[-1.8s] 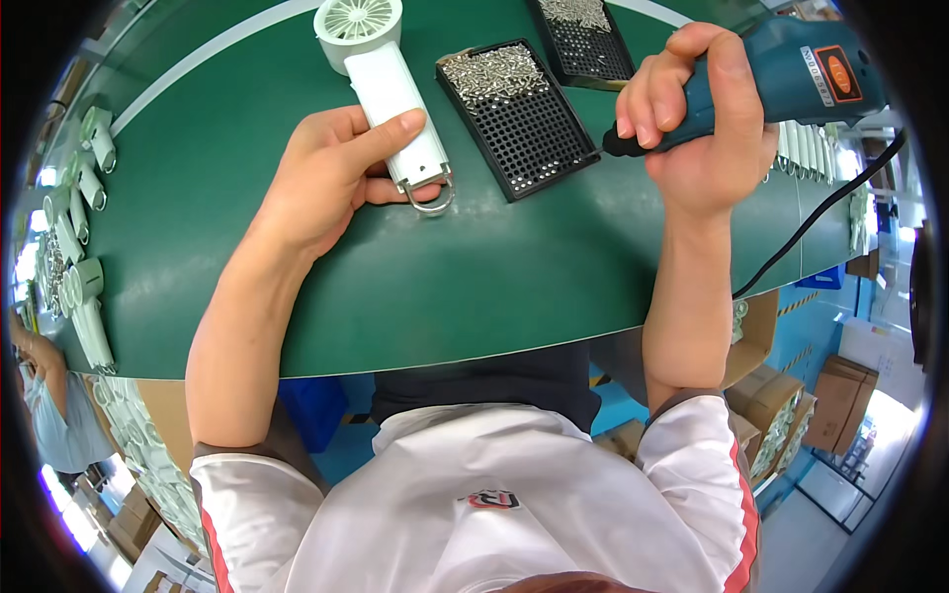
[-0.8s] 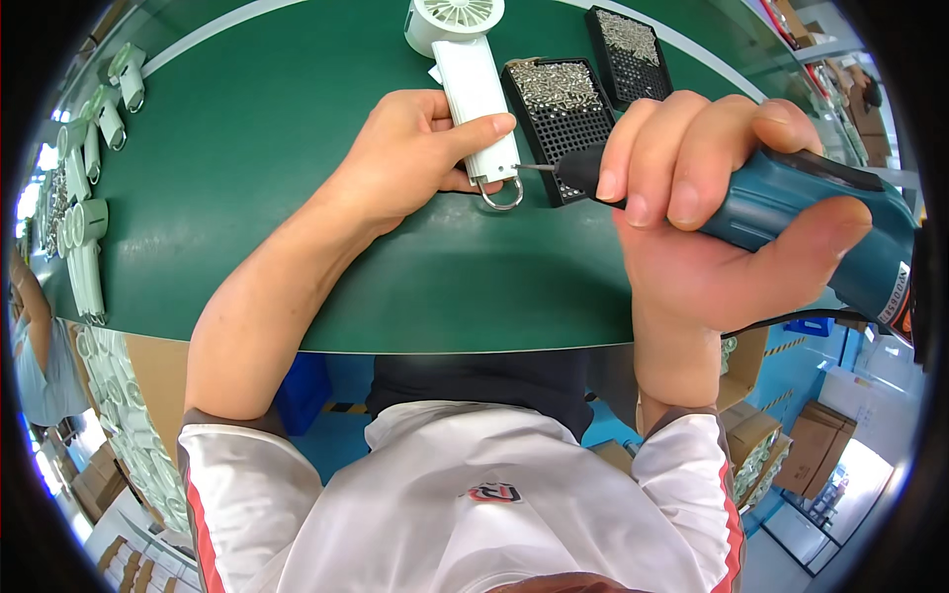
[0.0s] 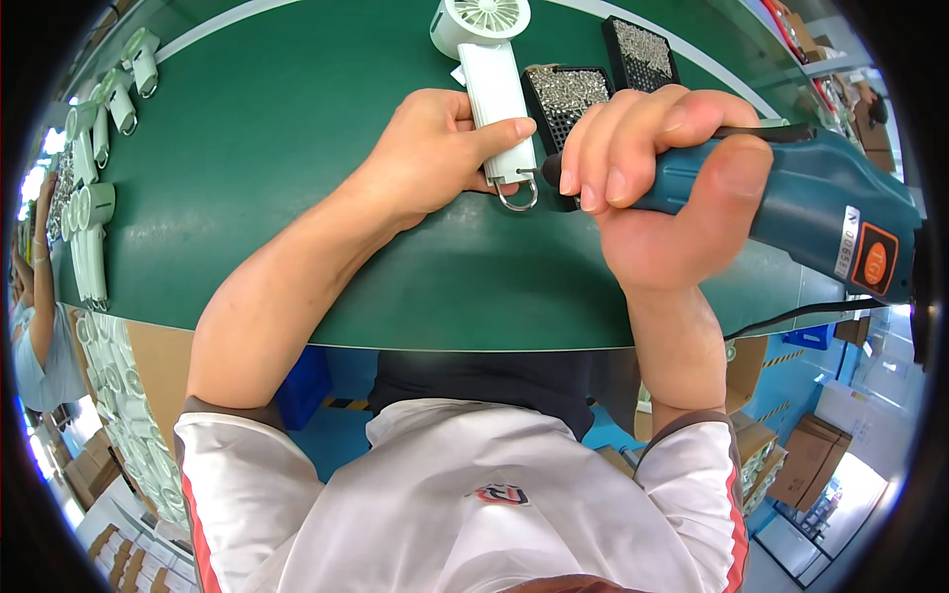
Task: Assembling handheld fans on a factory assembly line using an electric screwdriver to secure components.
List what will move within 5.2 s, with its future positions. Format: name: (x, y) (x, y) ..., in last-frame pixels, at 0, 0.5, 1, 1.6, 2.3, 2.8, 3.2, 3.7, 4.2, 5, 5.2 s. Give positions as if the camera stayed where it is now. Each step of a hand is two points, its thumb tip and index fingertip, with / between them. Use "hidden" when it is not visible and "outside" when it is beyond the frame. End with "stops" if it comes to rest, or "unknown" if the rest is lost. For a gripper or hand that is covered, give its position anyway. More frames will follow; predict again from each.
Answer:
pale green handheld fan: (494, 89) (488, 88) (487, 77) (459, 74) (447, 248) (483, 259) (478, 267) (444, 251) (340, 261) (494, 264) (496, 260)
teal electric screwdriver: (734, 190) (781, 179) (731, 164) (731, 200) stops
left hand: (533, 125)/(520, 141) (519, 135)/(514, 143) (525, 120)/(512, 129) (441, 149)/(409, 109) (458, 297)/(423, 245) (439, 167)/(449, 85) (424, 188)/(506, 91) (407, 185)/(435, 115) (329, 210)/(348, 121) (458, 232)/(520, 143) (460, 229)/(518, 148)
right hand: (777, 174)/(671, 119) (710, 153)/(666, 94) (711, 186)/(735, 182) (710, 183)/(707, 151) (509, 195)/(447, 129) (515, 215)/(452, 170) (528, 183)/(498, 143) (489, 135)/(516, 98) (394, 72)/(375, 52) (682, 223)/(694, 200) (709, 214)/(734, 199)

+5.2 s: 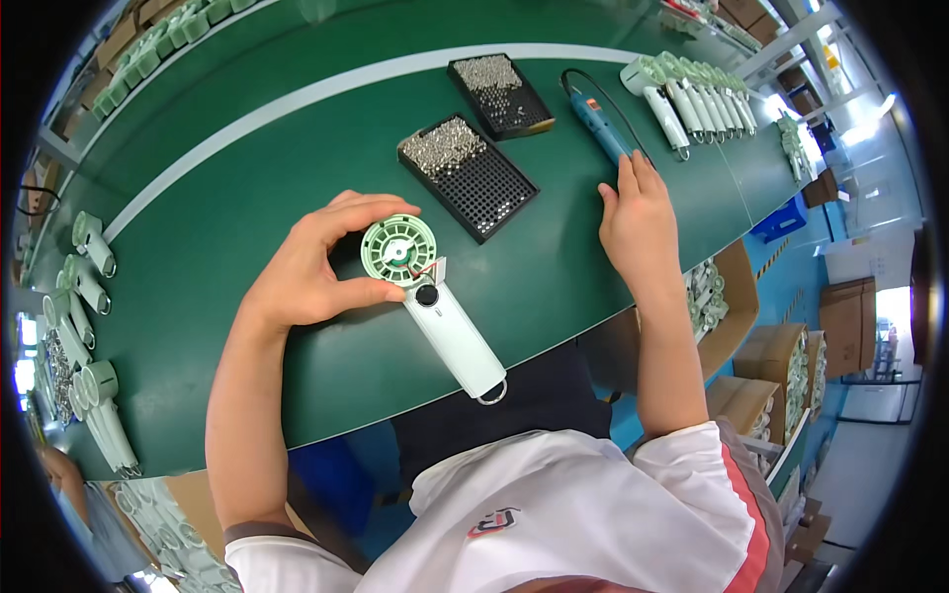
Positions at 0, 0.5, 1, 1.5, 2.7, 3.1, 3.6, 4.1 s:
pale green handheld fan: (437, 311) (446, 306) (460, 302) (458, 307) hidden (461, 306) stops
teal electric screwdriver: (608, 138) (633, 140) (668, 44) (636, 93) (622, 109) (622, 111) (641, 117) (490, 152)
left hand: (398, 301)/(414, 216) (407, 295)/(426, 216) (422, 291)/(435, 207) (421, 295)/(428, 211) unknown
right hand: (609, 179)/(623, 153) (624, 132)/(631, 135) (762, 32)/outside (685, 70)/(635, 29) (674, 83)/(592, 84) (682, 116)/(561, 95) (753, 97)/(615, 43) (632, 94)/(424, 101)

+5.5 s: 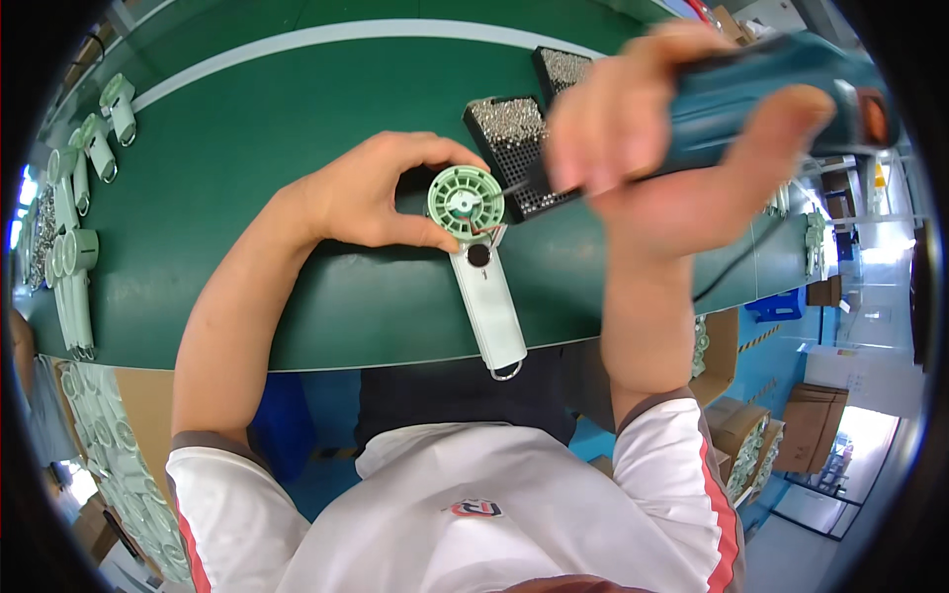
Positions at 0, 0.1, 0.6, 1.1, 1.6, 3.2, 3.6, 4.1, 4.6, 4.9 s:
pale green handheld fan: (480, 273) (482, 275) (478, 278) (460, 266) (492, 270) (486, 275) (489, 270) (482, 274) (477, 275) (474, 275)
teal electric screwdriver: (712, 119) (734, 131) (697, 147) (687, 116) (688, 155) (602, 112) (512, 74) (730, 116) (694, 152) (684, 148)
left hand: (446, 249)/(482, 176) (449, 249)/(485, 173) (444, 257)/(475, 174) (429, 250)/(463, 163) (459, 252)/(492, 177) (456, 254)/(480, 177) (454, 243)/(464, 172) (451, 250)/(482, 174) (440, 253)/(473, 175) (437, 255)/(468, 175)
right hand: (794, 119)/(613, 42) (818, 140)/(701, 61) (741, 156)/(701, 136) (676, 99)/(620, 102) (671, 135)/(632, 122) (720, 120)/(532, 41) (467, 45)/(464, 111) (819, 126)/(699, 54) (739, 143)/(662, 103) (744, 158)/(708, 136)

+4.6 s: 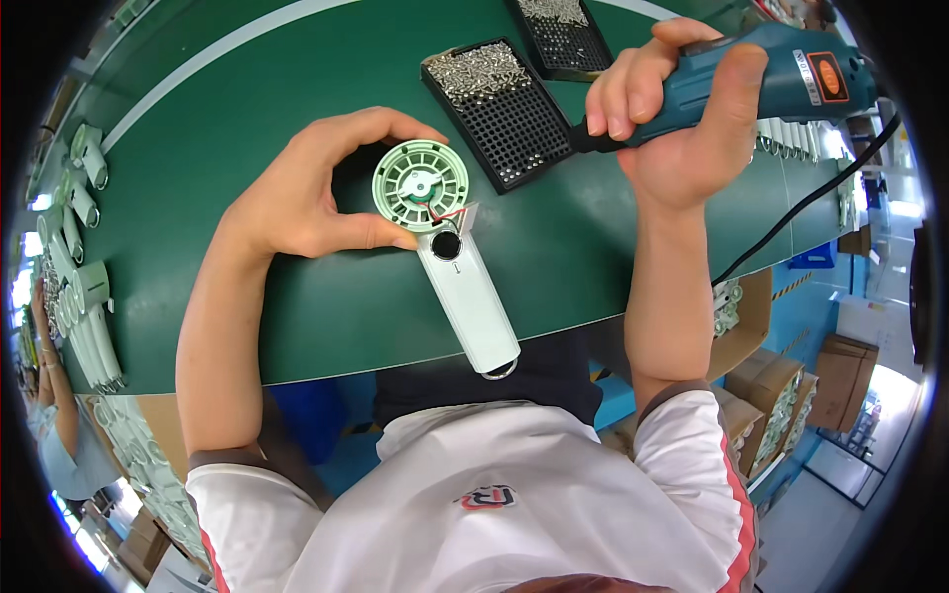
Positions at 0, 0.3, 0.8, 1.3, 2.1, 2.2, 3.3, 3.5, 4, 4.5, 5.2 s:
pale green handheld fan: (452, 264) (449, 265) (451, 262) (454, 264) (453, 262) (456, 262) (468, 251) (487, 248) (480, 243) (472, 230) (459, 235)
teal electric screwdriver: (712, 89) (698, 84) (689, 65) (715, 73) (648, 22) (634, 14) (550, 35) (591, 69) (599, 44) (703, 134) (671, 163)
left hand: (407, 245)/(434, 146) (403, 248)/(429, 147) (408, 246)/(431, 144) (416, 244)/(442, 149) (415, 239)/(440, 145) (417, 237)/(442, 145) (436, 233)/(458, 144) (455, 232)/(470, 146) (452, 234)/(464, 144) (447, 225)/(463, 133) (425, 207)/(443, 103)
right hand: (773, 77)/(657, 22) (779, 98)/(730, 66) (638, 13)/(583, 27) (743, 59)/(623, 15) unknown

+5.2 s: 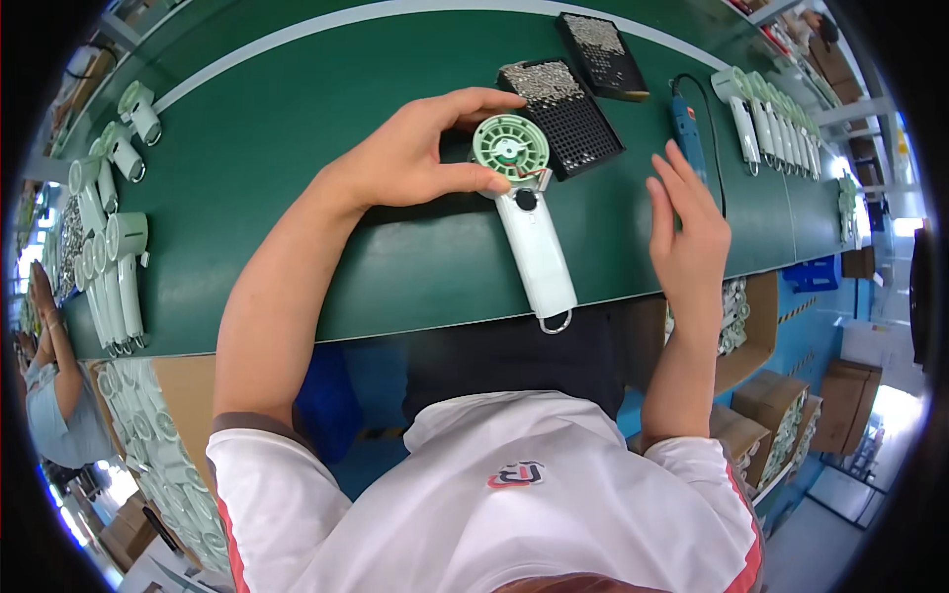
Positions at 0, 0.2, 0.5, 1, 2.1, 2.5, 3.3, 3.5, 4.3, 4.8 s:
pale green handheld fan: (528, 216) (528, 203) (544, 173) (388, 152) (736, 131) (714, 122) (729, 108) stops
pale green handheld fan: (128, 274) (128, 274) (128, 274) (128, 274) (128, 274) (128, 274) (128, 274) (128, 274) (129, 268) (133, 235)
left hand: (502, 189)/(520, 107) (501, 168)/(517, 103) (492, 116)/(499, 88) (313, 42)/(448, 30) (390, 161)/(423, 29) (404, 121)/(430, 44) (477, 131)/(479, 66) (499, 128)/(489, 96) (153, 274)/(129, 278) (152, 242)/(136, 252)
right hand: (651, 192)/(666, 158) (558, 296)/(596, 211) (573, 245)/(619, 176) (323, 267)/(291, 236) (737, 190)/(777, 164) (716, 147)/(735, 139) (727, 126)/(738, 129) (751, 131)/(776, 126) (540, 217)/(533, 207) (509, 242)/(505, 232)

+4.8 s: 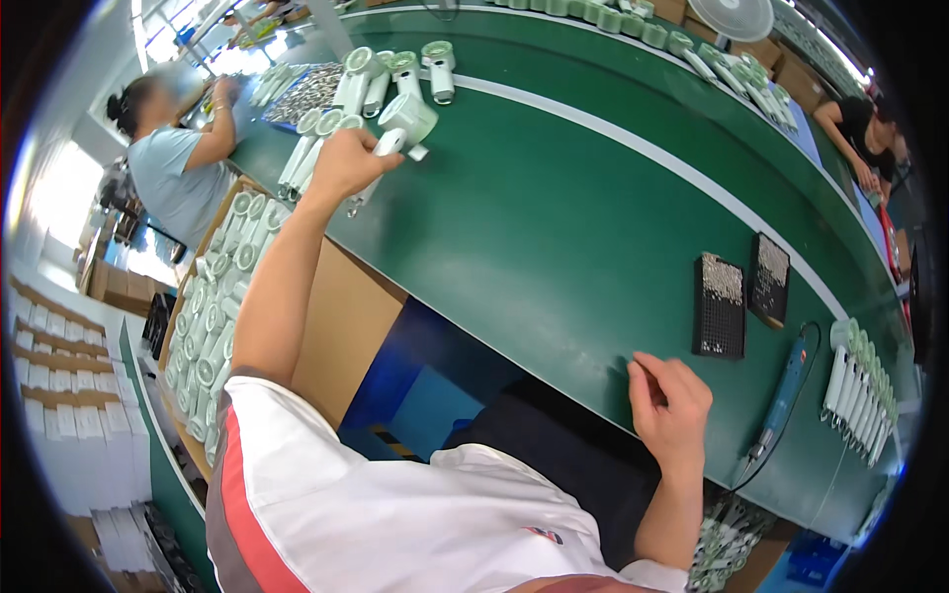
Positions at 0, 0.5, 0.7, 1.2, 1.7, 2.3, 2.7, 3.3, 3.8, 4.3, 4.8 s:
teal electric screwdriver: (781, 403) (781, 403) (781, 403) (781, 403) (788, 378) (837, 426) (871, 335) (804, 314) (792, 313) stops
pale green handheld fan: (389, 145) (670, 204) (682, 218) (676, 224) (665, 248) (679, 254) (658, 246) (670, 263) stops
left hand: (395, 163)/(374, 156) (680, 231)/(647, 199) (688, 235)/(658, 222) (677, 252)/(670, 256) (683, 278)/(669, 283) (692, 281)/(683, 284) (670, 270)/(663, 283) (674, 289)/(660, 291) stops
right hand: (641, 364)/(644, 356) (627, 260)/(630, 247) (650, 265)/(648, 247) (656, 271)/(644, 262) (785, 379)/(794, 399) (860, 422)/(855, 397) (912, 314)/(909, 286) (828, 273)/(813, 266) (813, 274)/(798, 269) (809, 276)/(796, 271) (813, 262)/(798, 272)

